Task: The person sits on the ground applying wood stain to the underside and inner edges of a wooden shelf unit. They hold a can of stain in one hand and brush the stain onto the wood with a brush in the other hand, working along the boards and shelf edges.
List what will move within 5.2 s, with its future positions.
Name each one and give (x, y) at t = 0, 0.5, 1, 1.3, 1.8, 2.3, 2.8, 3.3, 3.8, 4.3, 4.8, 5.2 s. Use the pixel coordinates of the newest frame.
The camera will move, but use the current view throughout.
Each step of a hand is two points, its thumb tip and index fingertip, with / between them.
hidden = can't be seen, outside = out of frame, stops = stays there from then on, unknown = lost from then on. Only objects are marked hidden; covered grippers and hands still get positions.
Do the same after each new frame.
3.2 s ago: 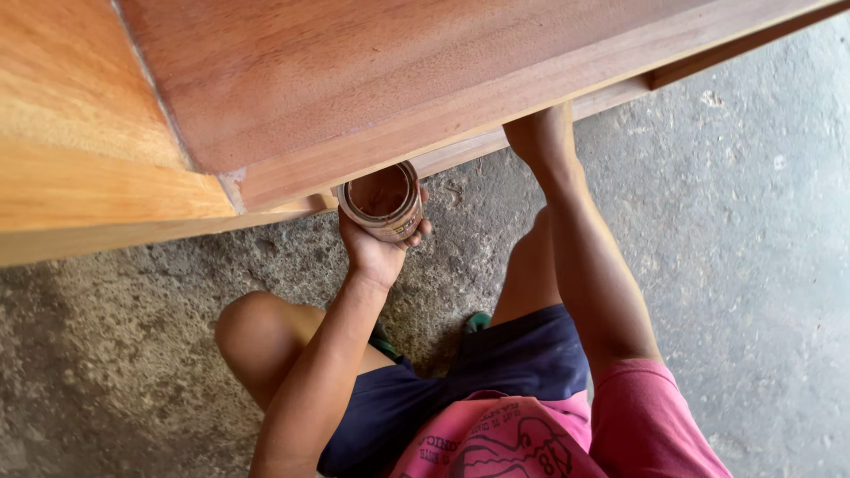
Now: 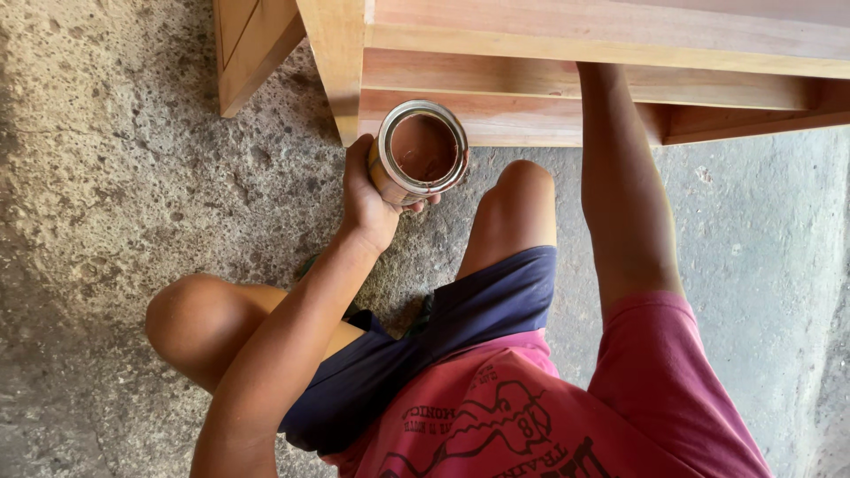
open metal can of brown wood stain: (418, 151) (419, 155) (406, 155) (410, 156) (417, 156) (413, 150) (393, 149) (397, 151) (394, 162) (402, 157) (392, 157) (393, 154)
knife-like applicator with dark handle: hidden hidden hidden hidden hidden hidden (508, 80) (476, 126) (511, 134) (491, 128) hidden hidden
left hand: (365, 134)/(428, 147) (363, 138)/(425, 150) (349, 140)/(414, 151) (353, 142)/(417, 150) (360, 139)/(421, 146) (357, 135)/(421, 147) (348, 135)/(410, 141) (357, 136)/(413, 145) (353, 148)/(408, 152) (362, 141)/(417, 148) stops
right hand: outside/(572, 1) outside outside outside outside outside (520, 98)/(513, 78) (469, 164)/(477, 130) (521, 158)/(527, 135) (503, 153)/(505, 131) (645, 60)/(645, 66) (645, 61)/(639, 70)

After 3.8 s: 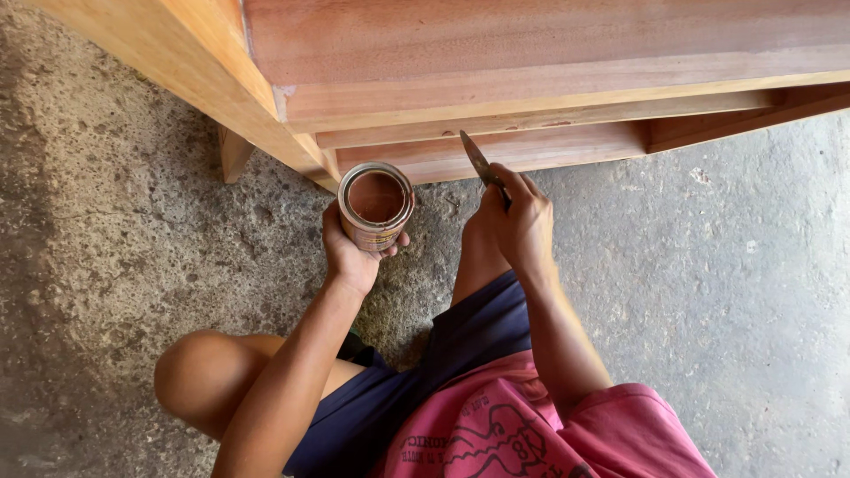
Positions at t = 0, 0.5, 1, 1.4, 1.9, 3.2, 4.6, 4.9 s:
open metal can of brown wood stain: (376, 206) (381, 200) (372, 202) (372, 200) (371, 203) (373, 205) (396, 197) (378, 213)
knife-like applicator with dark handle: (482, 166) (463, 163) hidden hidden hidden (552, 119) (458, 107) hidden
right hand: (495, 187)/(497, 165) (478, 184)/(477, 164) (603, 80)/(604, 86) (603, 82)/(599, 90) (596, 83)/(609, 72) (575, 124)/(571, 110) (453, 121)/(463, 106) (366, 62)/(377, 65)

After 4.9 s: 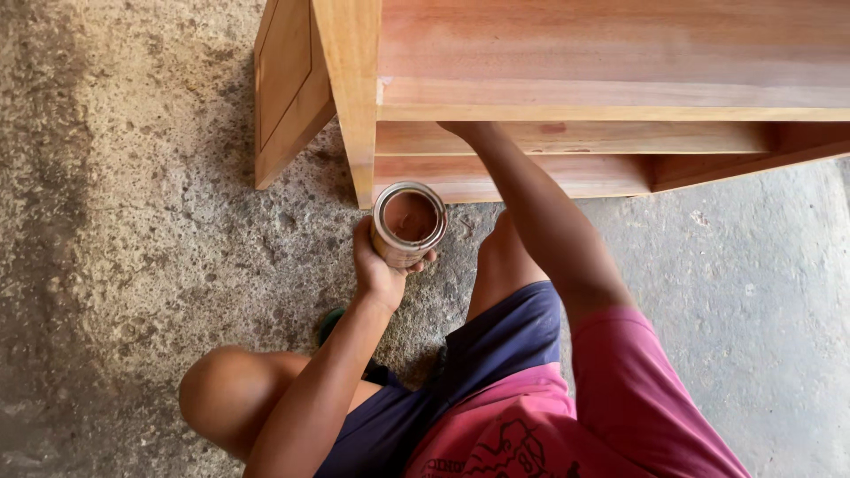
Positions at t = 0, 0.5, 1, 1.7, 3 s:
open metal can of brown wood stain: (406, 223) (399, 227) (399, 223) (377, 230) (380, 224)
left hand: (368, 216)/(416, 217) (360, 218)/(406, 216) (360, 214)/(408, 213) (342, 228)/(394, 214) (345, 219)/(395, 210)
right hand: (406, 89)/(415, 93) (385, 78)/(393, 81) (396, 67)/(405, 70) (369, 82)/(376, 83) (405, 49)/(411, 50)

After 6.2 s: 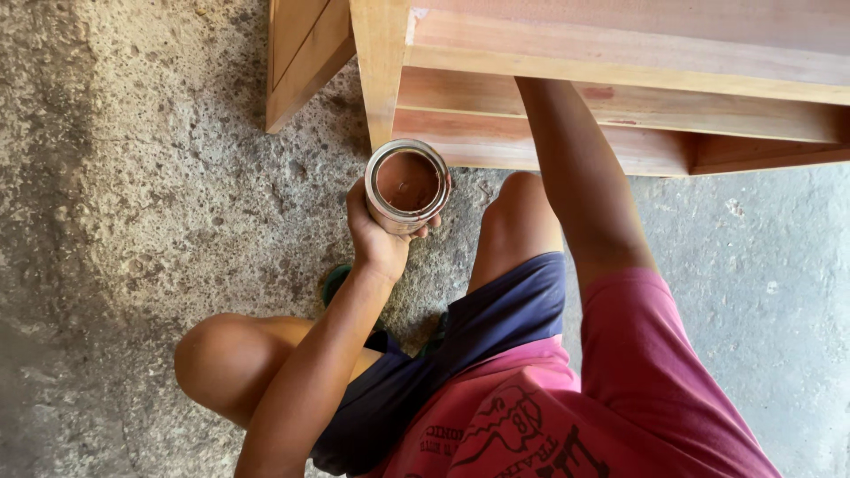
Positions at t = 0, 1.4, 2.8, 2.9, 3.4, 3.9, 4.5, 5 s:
open metal can of brown wood stain: (406, 186) (427, 183) (390, 183) (387, 181) (361, 176) (380, 165) (372, 171) (367, 177)
left hand: (364, 175)/(420, 174) (374, 171)/(412, 161) (352, 176)/(405, 169) (349, 173)/(401, 165) (328, 171)/(380, 157) (340, 163)/(392, 153) (337, 167)/(391, 155) (332, 169)/(389, 157)
right hand: (504, 3)/(509, 2) (480, 199)/(474, 176) (404, 24)/(400, 5) (400, 44)/(399, 28) (391, 68)/(394, 63) (407, 10)/(411, 0) (469, 9)/(473, 7) (476, 24)/(478, 24)

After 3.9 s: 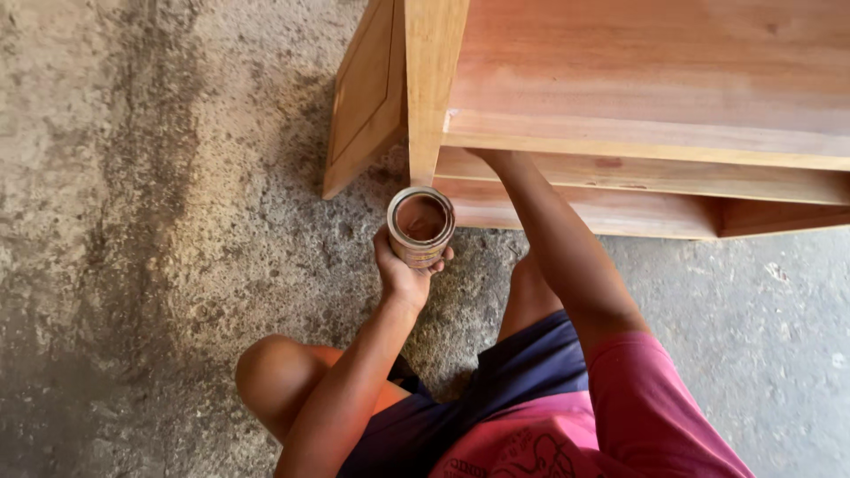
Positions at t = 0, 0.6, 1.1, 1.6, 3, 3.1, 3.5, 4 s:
open metal can of brown wood stain: (420, 226) (412, 231) (408, 235) (404, 238) (390, 235) (387, 233) (390, 226) (406, 259)
left hand: (386, 224)/(430, 216) (384, 227)/(429, 218) (379, 229)/(427, 219) (376, 232)/(422, 223) (361, 229)/(406, 215) (359, 226)/(402, 211) (355, 223)/(406, 211) (358, 256)/(411, 245)
right hand: (446, 105)/(449, 98) (496, 103)/(499, 102) (502, 114)/(504, 113) (476, 157)/(477, 157) (449, 178)/(446, 162) (433, 156)/(434, 149) (435, 139)/(433, 135) (441, 61)/(447, 55)

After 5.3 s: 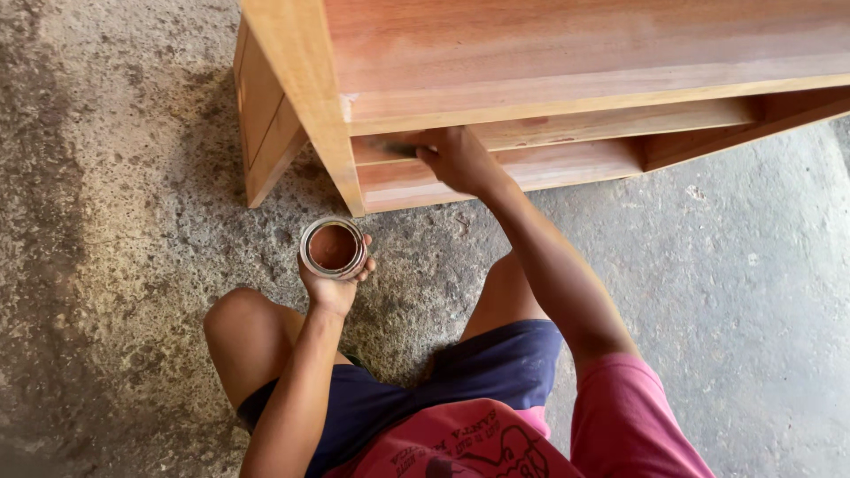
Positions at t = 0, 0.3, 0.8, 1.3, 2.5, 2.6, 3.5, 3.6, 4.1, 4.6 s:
open metal can of brown wood stain: (333, 248) (348, 252) (369, 247) (390, 251) (334, 249) (334, 249) (327, 250) stops
knife-like applicator with dark handle: (400, 147) (425, 199) (423, 241) (415, 250) (374, 153) (371, 150) (369, 191) (373, 172) (355, 163) (357, 166)
left hand: (313, 237)/(348, 229) (320, 239)/(363, 234) (326, 236)/(365, 228) (344, 235)/(371, 221) (306, 242)/(344, 231) (307, 242)/(345, 230) (299, 241)/(339, 229) stops
right hand: (418, 147)/(408, 136) (450, 212)/(446, 198) (445, 248)/(437, 233) (432, 259)/(433, 248) (395, 165)/(386, 151) (396, 165)/(384, 147) (386, 219)/(373, 189) (384, 208)/(373, 171) (359, 194)/(353, 169) (360, 185)/(351, 156)

